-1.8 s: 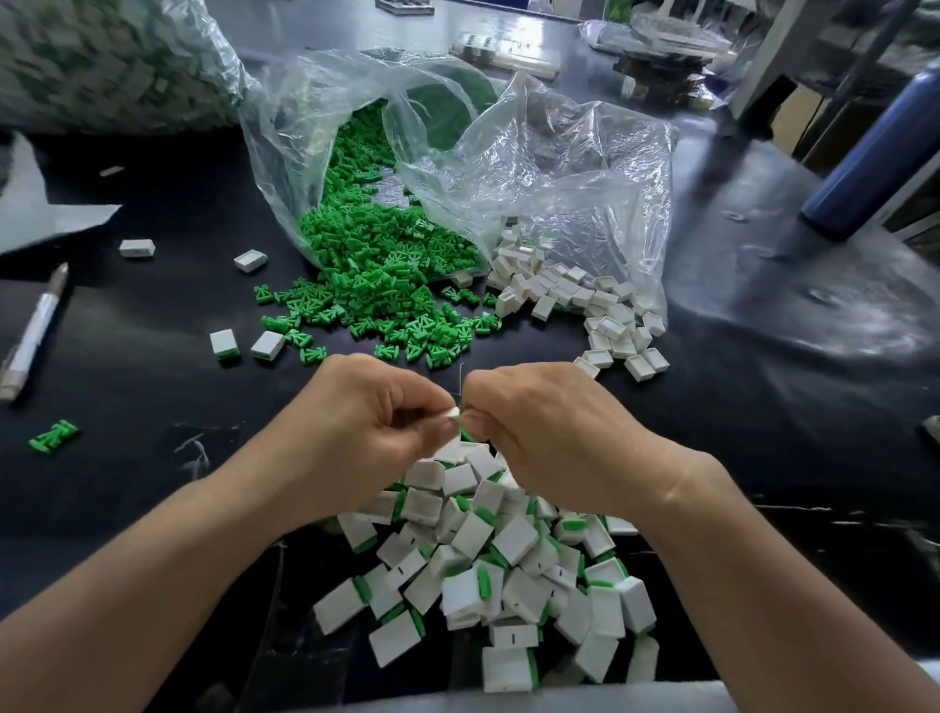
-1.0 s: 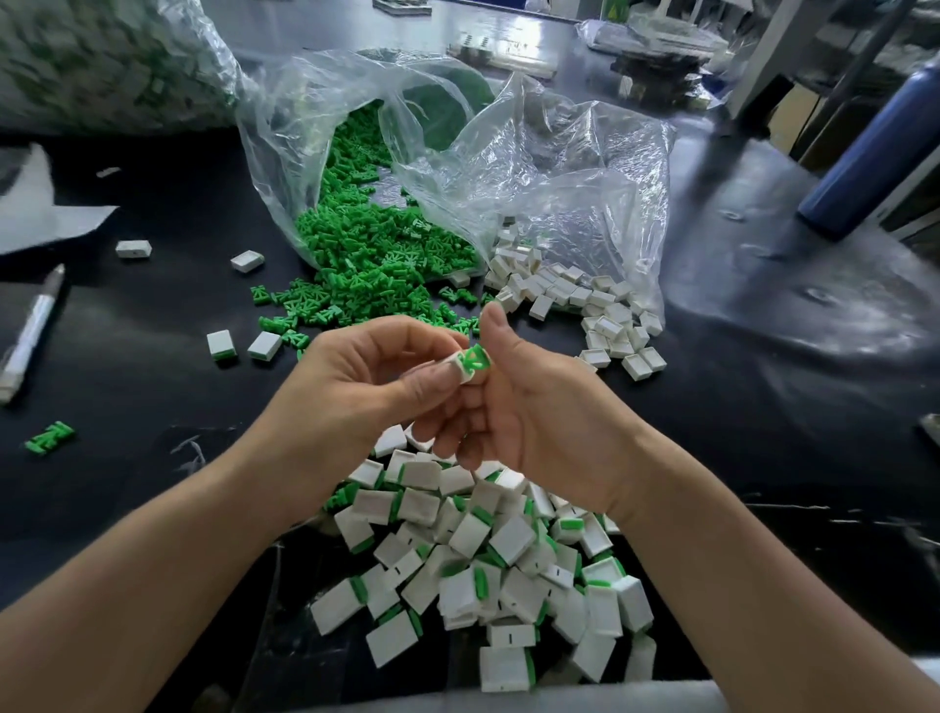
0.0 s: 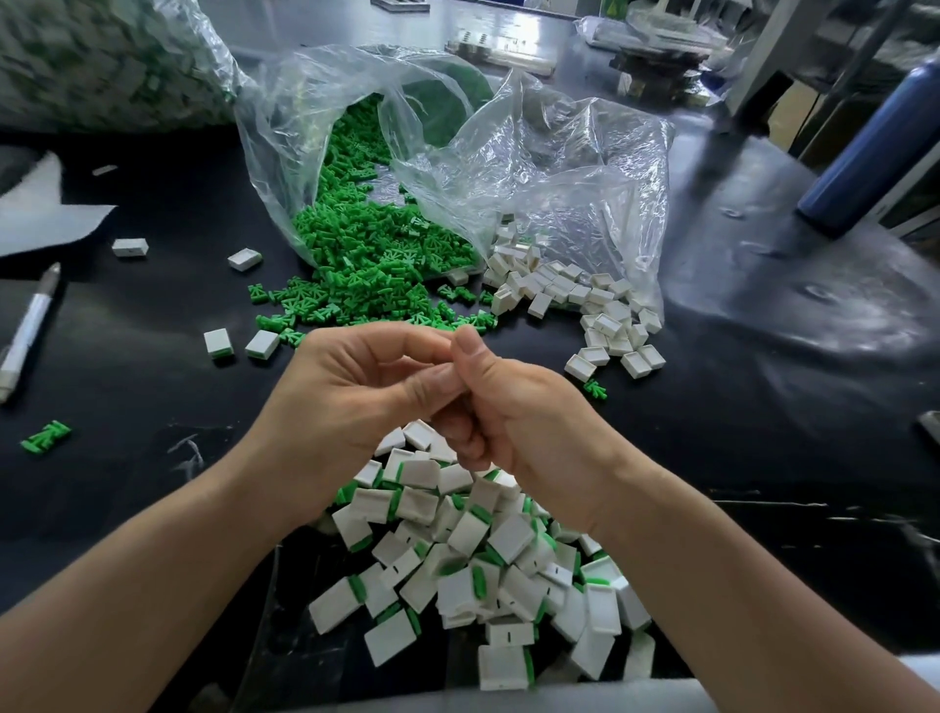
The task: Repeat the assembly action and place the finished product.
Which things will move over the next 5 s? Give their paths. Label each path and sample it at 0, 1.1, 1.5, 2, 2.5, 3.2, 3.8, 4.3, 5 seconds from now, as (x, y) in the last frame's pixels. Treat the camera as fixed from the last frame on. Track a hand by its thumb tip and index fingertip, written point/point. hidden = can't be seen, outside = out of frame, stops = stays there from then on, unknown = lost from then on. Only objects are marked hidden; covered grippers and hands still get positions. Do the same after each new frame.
white plastic casing: hidden (450, 387) (445, 396) hidden hidden hidden (426, 352) (430, 517) (430, 517)
green plastic clip insert: hidden (456, 370) hidden hidden hidden hidden (434, 330) hidden hidden
left hand: (472, 377)/(490, 375) (445, 379)/(479, 380) (446, 389)/(477, 386) (461, 406)/(477, 382) (439, 387)/(471, 377) (446, 390)/(478, 379) (427, 343)/(450, 335) (436, 345)/(466, 358) (450, 381)/(452, 314)
right hand: (457, 336)/(426, 416) (442, 330)/(395, 412) (427, 340)/(428, 416) (426, 343)/(429, 400) (424, 349)/(415, 391) (428, 339)/(419, 402) (462, 318)/(450, 396) (593, 304)/(598, 280) (464, 339)/(467, 341)

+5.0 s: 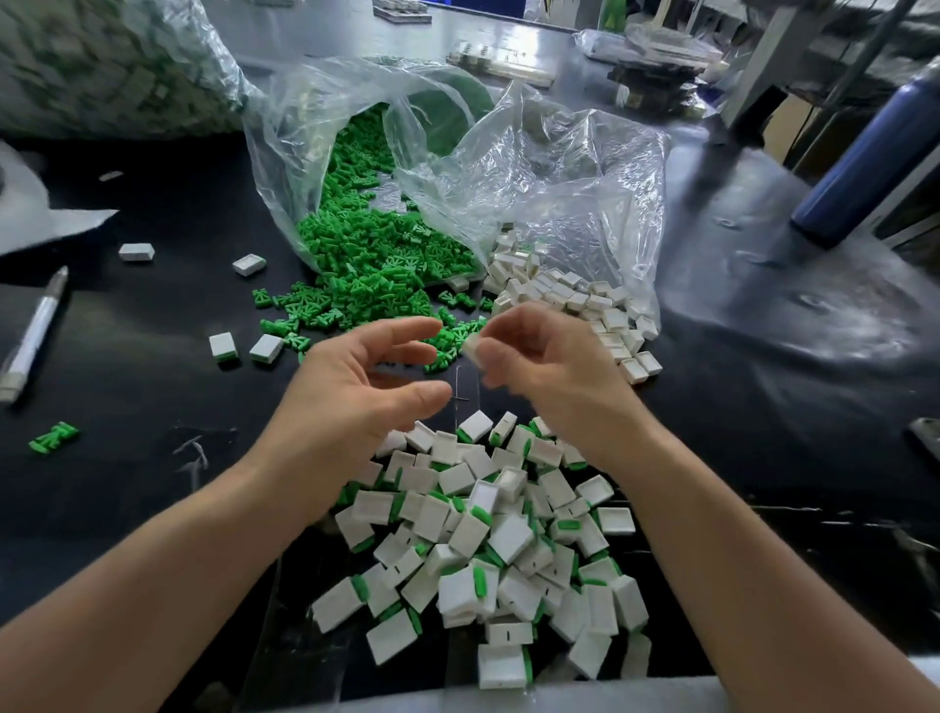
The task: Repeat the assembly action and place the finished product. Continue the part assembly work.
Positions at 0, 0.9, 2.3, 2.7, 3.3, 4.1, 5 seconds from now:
white plastic casing: (474, 348) (422, 356) (444, 379) (443, 376) (441, 372) (440, 389) (441, 376)
green plastic clip insert: hidden (478, 366) (459, 372) (457, 374) (454, 368) (455, 388) hidden
left hand: (451, 385)/(454, 319) (433, 357)/(437, 346) (462, 392)/(452, 379) (467, 390)/(455, 378) (461, 386)/(454, 373) (461, 405)/(466, 401) (457, 399)/(466, 400)
right hand: (465, 344)/(468, 346) (484, 343)/(460, 317) (453, 374)/(447, 361) (454, 376)/(442, 363) (457, 365)/(467, 391) (455, 379)/(470, 404) (452, 379)/(473, 412)

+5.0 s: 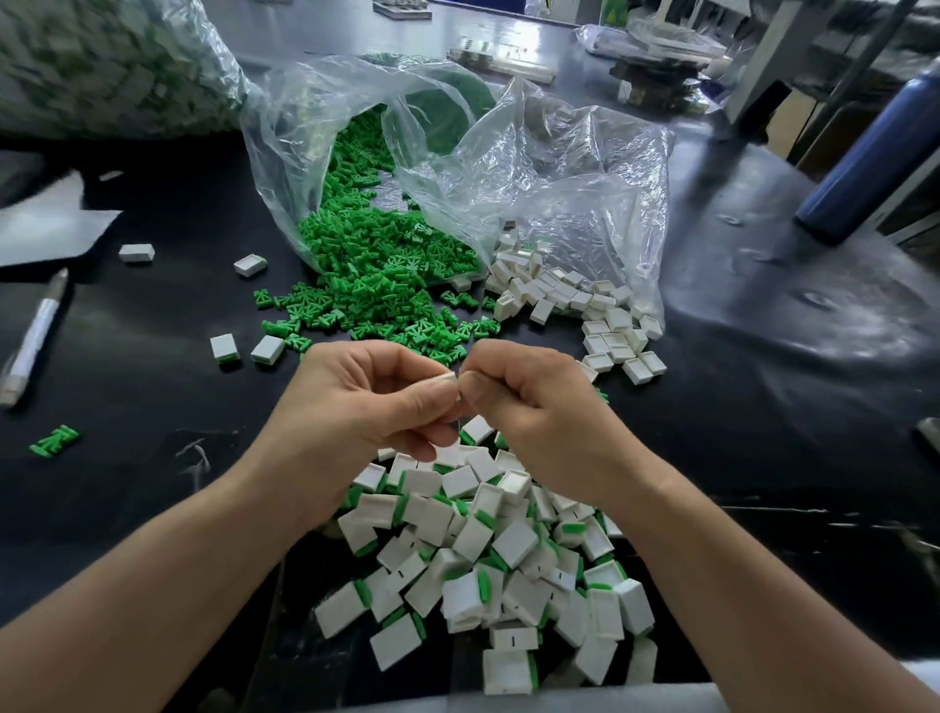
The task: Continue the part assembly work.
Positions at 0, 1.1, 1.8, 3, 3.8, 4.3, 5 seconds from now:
white plastic casing: (445, 379) hidden (457, 397) hidden (448, 386) hidden hidden
left hand: (461, 403)/(470, 403) (472, 390)/(490, 380) (453, 385)/(479, 387) (451, 396)/(482, 397) (451, 381)/(468, 377) (424, 322)/(454, 363) (449, 377)/(449, 329)
right hand: (456, 381)/(476, 415) (445, 343)/(435, 413) (459, 348)/(414, 414) (431, 355)/(426, 410) (486, 316)/(476, 393) (523, 325)/(539, 273) (481, 338)/(488, 322)

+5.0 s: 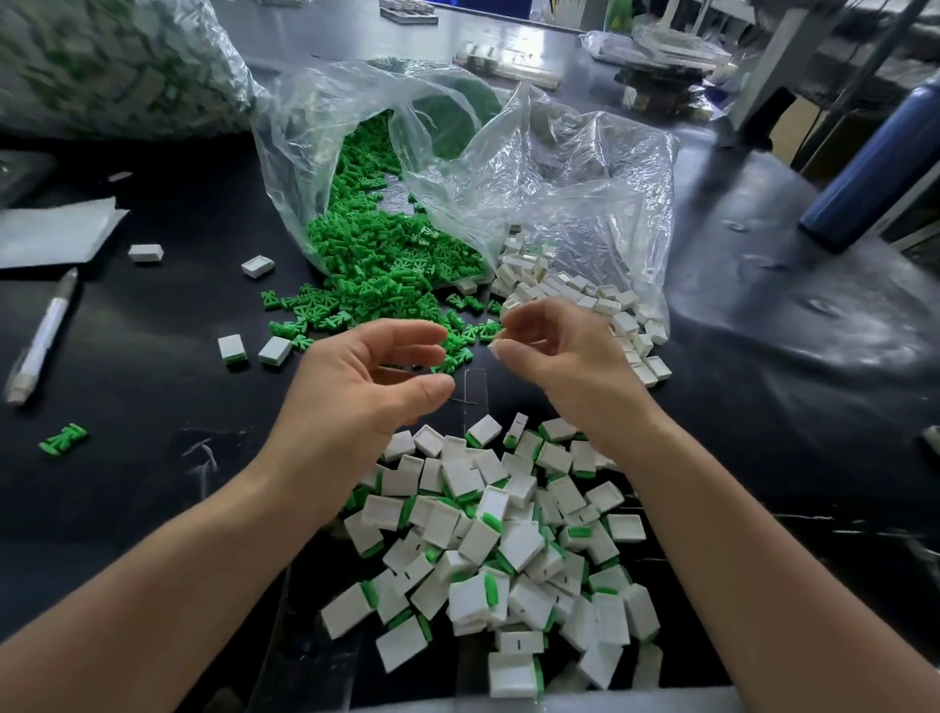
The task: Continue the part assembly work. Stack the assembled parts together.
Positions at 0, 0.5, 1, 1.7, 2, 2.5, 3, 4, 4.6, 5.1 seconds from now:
white plastic casing: (498, 343) (429, 363) (424, 360) (436, 365) (426, 367) (446, 377) (455, 382) stops
green plastic clip insert: hidden hidden hidden (499, 385) (502, 387) (482, 354) (469, 373) (468, 382) stops
left hand: (456, 379)/(457, 332) (443, 365)/(435, 347) (430, 364)/(442, 343) (444, 376)/(450, 354) (441, 375)/(440, 345) (462, 390)/(462, 373) (478, 395)/(481, 378) (478, 399)/(490, 374) (474, 398)/(480, 391) (475, 400)/(481, 391)
right hand: (488, 341)/(494, 325) (479, 344)/(472, 333) (460, 374)/(453, 346) (481, 383)/(471, 361) (476, 388)/(478, 376) (478, 354)/(476, 337) (464, 369)/(462, 355) (468, 378)/(465, 372) (468, 383)/(490, 413) (472, 377)/(493, 406)

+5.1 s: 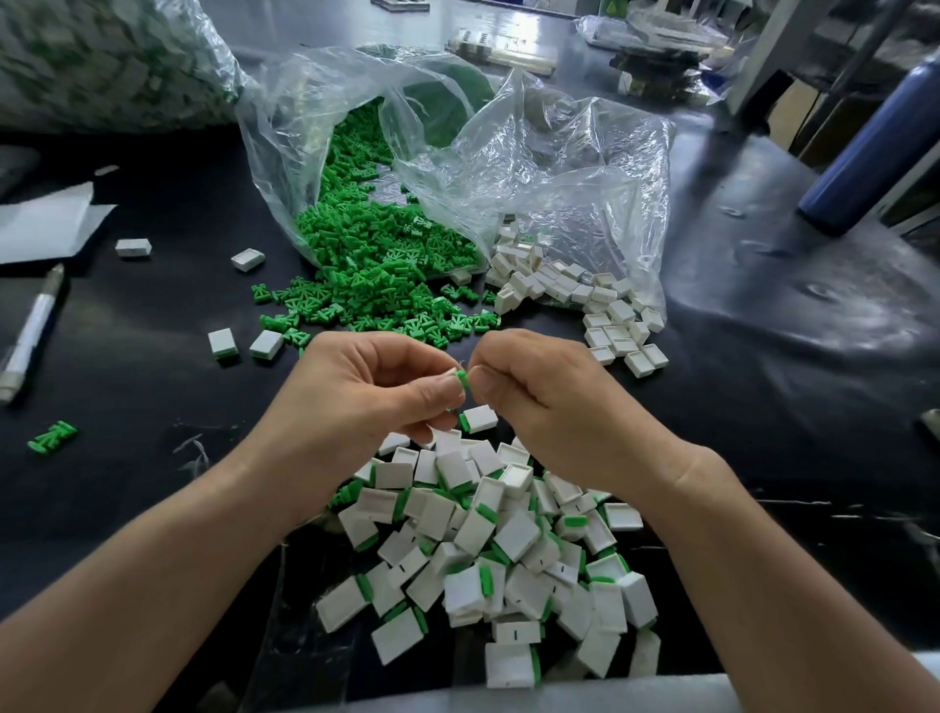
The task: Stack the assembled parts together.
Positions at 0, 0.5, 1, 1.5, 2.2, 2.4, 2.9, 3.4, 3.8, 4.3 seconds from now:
white plastic casing: (451, 376) (445, 388) (461, 363) (461, 370) (459, 378) (459, 377) (453, 395) (456, 392) (458, 389) (461, 385)
green plastic clip insert: (463, 379) (454, 388) (478, 356) (475, 370) (464, 353) (467, 356) hidden hidden hidden (470, 364)
left hand: (468, 390)/(475, 381) (467, 399)/(466, 398) (466, 386)/(482, 362) (477, 390)/(494, 361) (464, 374)/(490, 367) (452, 373)/(488, 363) (458, 386)/(479, 389) (460, 386)/(492, 374) (453, 389)/(484, 380) (462, 375)/(500, 366)
right hand: (466, 367)/(487, 396) (455, 374)/(476, 397) (496, 297)/(465, 383) (473, 329)/(433, 420) (458, 329)/(433, 421) (471, 327)/(427, 411) (440, 347)/(444, 424) (434, 347)/(430, 393) (432, 348)/(427, 399) (471, 306)/(479, 430)

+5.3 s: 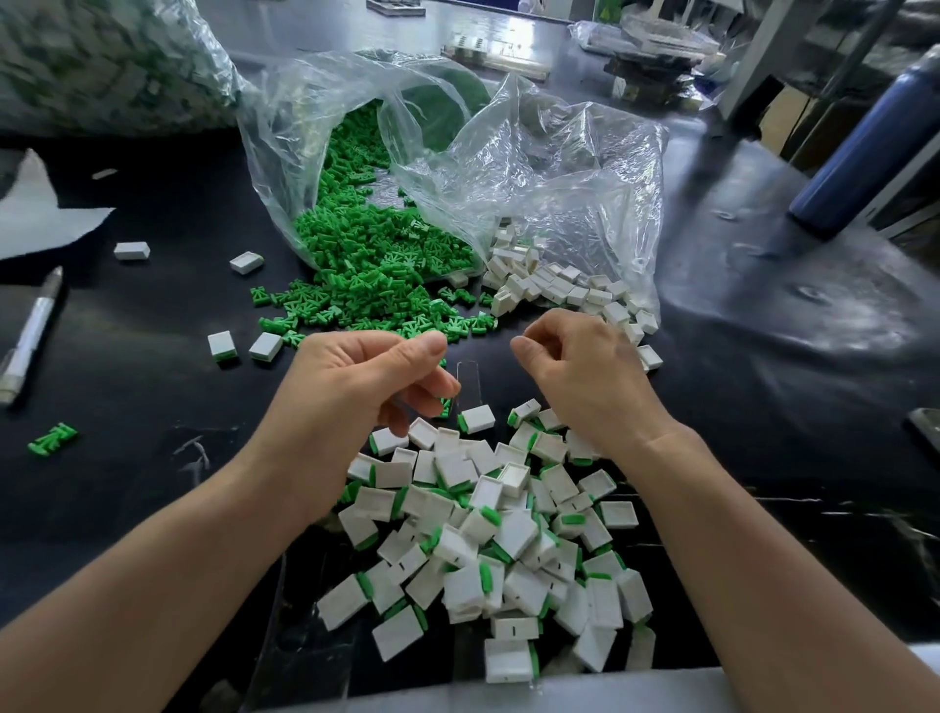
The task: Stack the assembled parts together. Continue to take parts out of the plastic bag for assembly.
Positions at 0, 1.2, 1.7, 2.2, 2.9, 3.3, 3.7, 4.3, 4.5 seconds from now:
white plastic casing: hidden (500, 323) (435, 359) (428, 359) (432, 365) (438, 367) (434, 360) (441, 384) (441, 353)
green plastic clip insert: (444, 407) (444, 407) (444, 407) (445, 387) (447, 354) (449, 361) (445, 354) (454, 349) (457, 346)
left hand: (444, 343)/(461, 393) (428, 344)/(429, 335) (445, 365)/(446, 351) (446, 369)/(430, 356) (447, 372)/(440, 362) (450, 373)/(446, 361) (445, 372)/(454, 361) (458, 401)/(464, 402) (455, 369)/(467, 369)
right hand: (511, 331)/(515, 335) (495, 314)/(494, 299) (454, 332)/(452, 357) (427, 397)/(432, 386) (451, 347)/(440, 338) (448, 353)/(440, 354) (445, 344)/(468, 383) (448, 380)/(475, 403) (453, 324)/(455, 381)

